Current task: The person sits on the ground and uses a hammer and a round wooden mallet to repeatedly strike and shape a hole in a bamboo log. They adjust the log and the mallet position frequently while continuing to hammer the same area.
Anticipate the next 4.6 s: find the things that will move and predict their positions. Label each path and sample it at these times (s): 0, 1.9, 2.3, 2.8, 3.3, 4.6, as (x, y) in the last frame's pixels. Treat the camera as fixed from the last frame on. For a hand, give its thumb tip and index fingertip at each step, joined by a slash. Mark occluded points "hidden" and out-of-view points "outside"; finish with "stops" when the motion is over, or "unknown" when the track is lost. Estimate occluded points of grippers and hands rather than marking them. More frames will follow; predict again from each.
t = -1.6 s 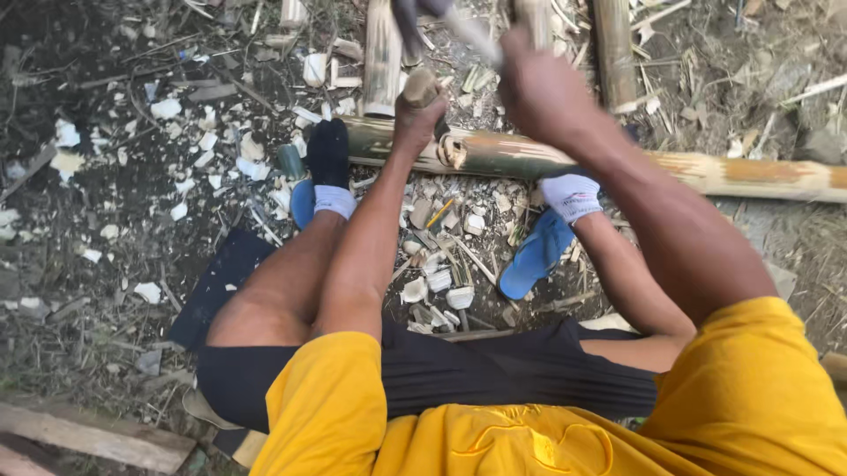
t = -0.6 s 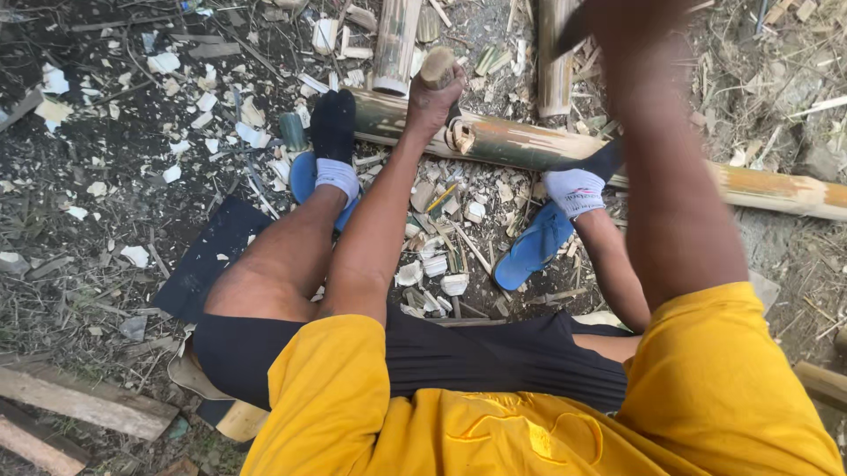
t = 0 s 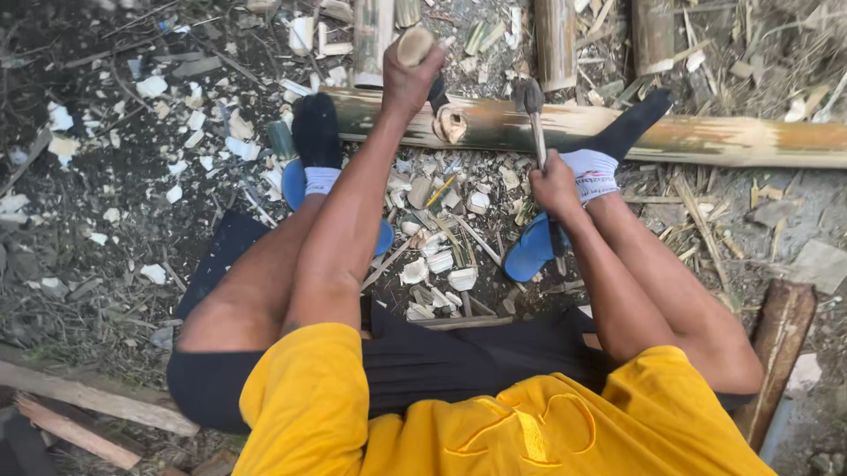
claw hammer with wooden handle: (540, 148) (563, 150) (727, 129) (617, 116) (563, 112) (571, 182)
chisel with thick round wooden handle: (423, 66) (461, 86) (513, 76) (506, 83) (507, 79) (514, 150)
left hand: (440, 46)/(438, 44) (501, 71)/(488, 74) (528, 89)/(521, 77) (530, 96)/(527, 70) (526, 94)/(529, 76) (518, 137)/(519, 126)
right hand: (534, 167)/(541, 160) (548, 162)/(552, 159) (691, 128)/(710, 120) (613, 143)/(613, 122) (567, 146)/(574, 131) (557, 195)/(561, 192)

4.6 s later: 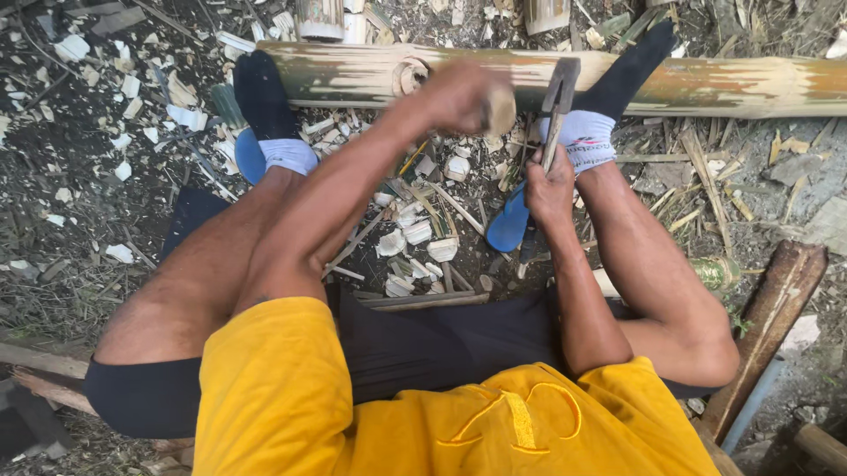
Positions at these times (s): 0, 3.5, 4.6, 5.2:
claw hammer with wooden handle: (551, 145) (559, 79) (558, 114) (520, 171)
chisel with thick round wooden handle: (487, 108) (402, 1) (419, 22) (378, 38)
left hand: (491, 93)/(492, 80) outside (444, 23)/outside unknown
right hand: (535, 160)/(539, 156) outside (538, 134)/(541, 128) (511, 182)/(513, 174)

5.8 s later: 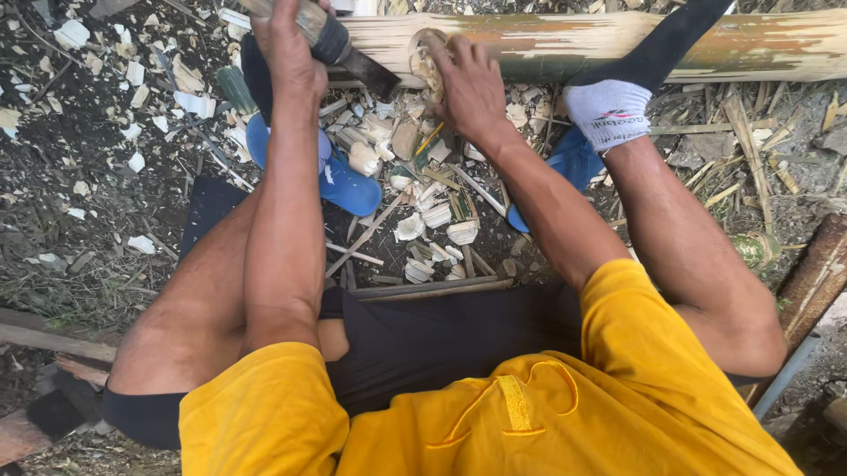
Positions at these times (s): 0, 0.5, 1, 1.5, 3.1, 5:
claw hammer with wooden handle: (515, 155) (500, 159) (502, 150) (506, 105) (541, 98) (615, 62)
chisel with thick round wooden handle: (326, 37) (333, 46) (345, 34) (357, 49) (414, 18) hidden
left hand: outside outside (320, 8)/outside (369, 28)/(350, 17) outside/(403, 2) unknown
right hand: (437, 107)/(440, 44) (502, 31)/(513, 20) (499, 159)/(508, 155) (495, 107)/(504, 111) (532, 115)/(532, 110) outside/(643, 1)

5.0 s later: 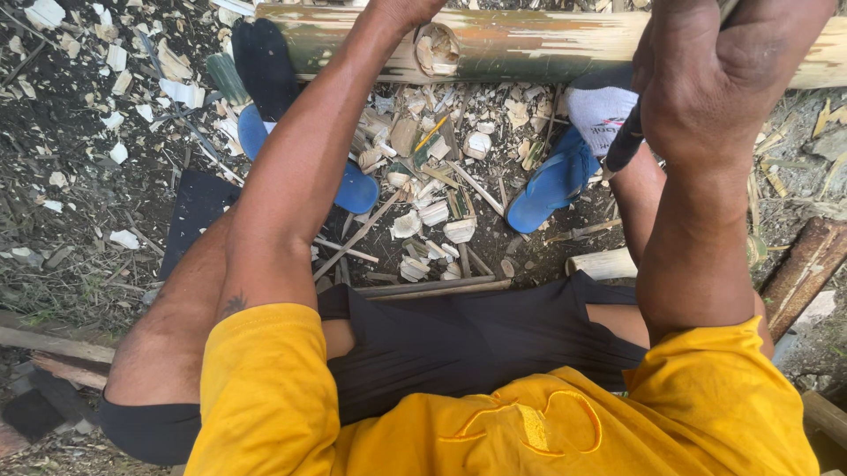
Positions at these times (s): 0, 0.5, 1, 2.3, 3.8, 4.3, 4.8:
claw hammer with wooden handle: (668, 79) (616, 80) outside hidden (671, 70) (527, 7) (605, 56)
right hand: outside/(690, 13) outside/(601, 10) outside unknown

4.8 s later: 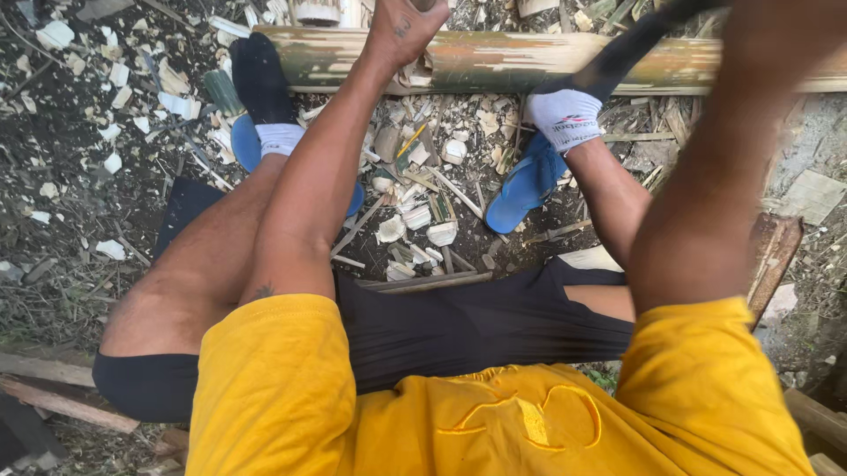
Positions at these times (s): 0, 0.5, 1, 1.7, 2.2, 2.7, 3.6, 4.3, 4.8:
claw hammer with wooden handle: (560, 48) (645, 85) (493, 20) (506, 115) (521, 115) (596, 73) (469, 60) (473, 76) (461, 97)
chisel with thick round wooden handle: (423, 7) (423, 13) (422, 26) (435, 21) (426, 43) (425, 46) (422, 52) (424, 61) (407, 65)
left hand: (444, 6)/(434, 8) (441, 17)/outside (444, 20)/outside (450, 46)/(452, 10) (464, 13)/(442, 32) (460, 29)/(441, 36) (443, 42)/(448, 28) (447, 67)/(427, 18) (442, 59)/(424, 14)

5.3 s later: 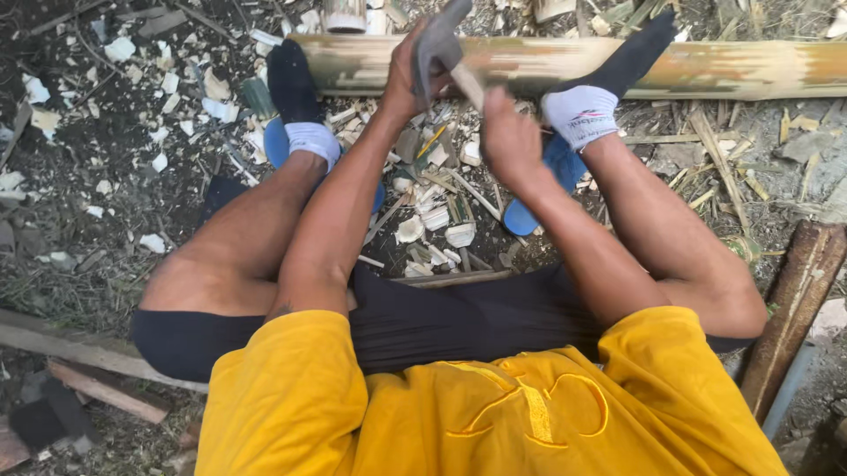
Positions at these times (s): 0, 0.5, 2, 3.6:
claw hammer with wooden handle: (467, 85) (491, 111) (439, 45) (534, 87)
chisel with thick round wooden handle: (426, 69) (428, 59) hidden (400, 82)
left hand: (448, 69)/(438, 37) (451, 30)/(444, 38) (423, 46)/(421, 48) (415, 25)/(400, 36)
right hand: (501, 99)/(503, 85) (489, 138)/(495, 127) (471, 63)/(467, 38) (525, 112)/(530, 100)

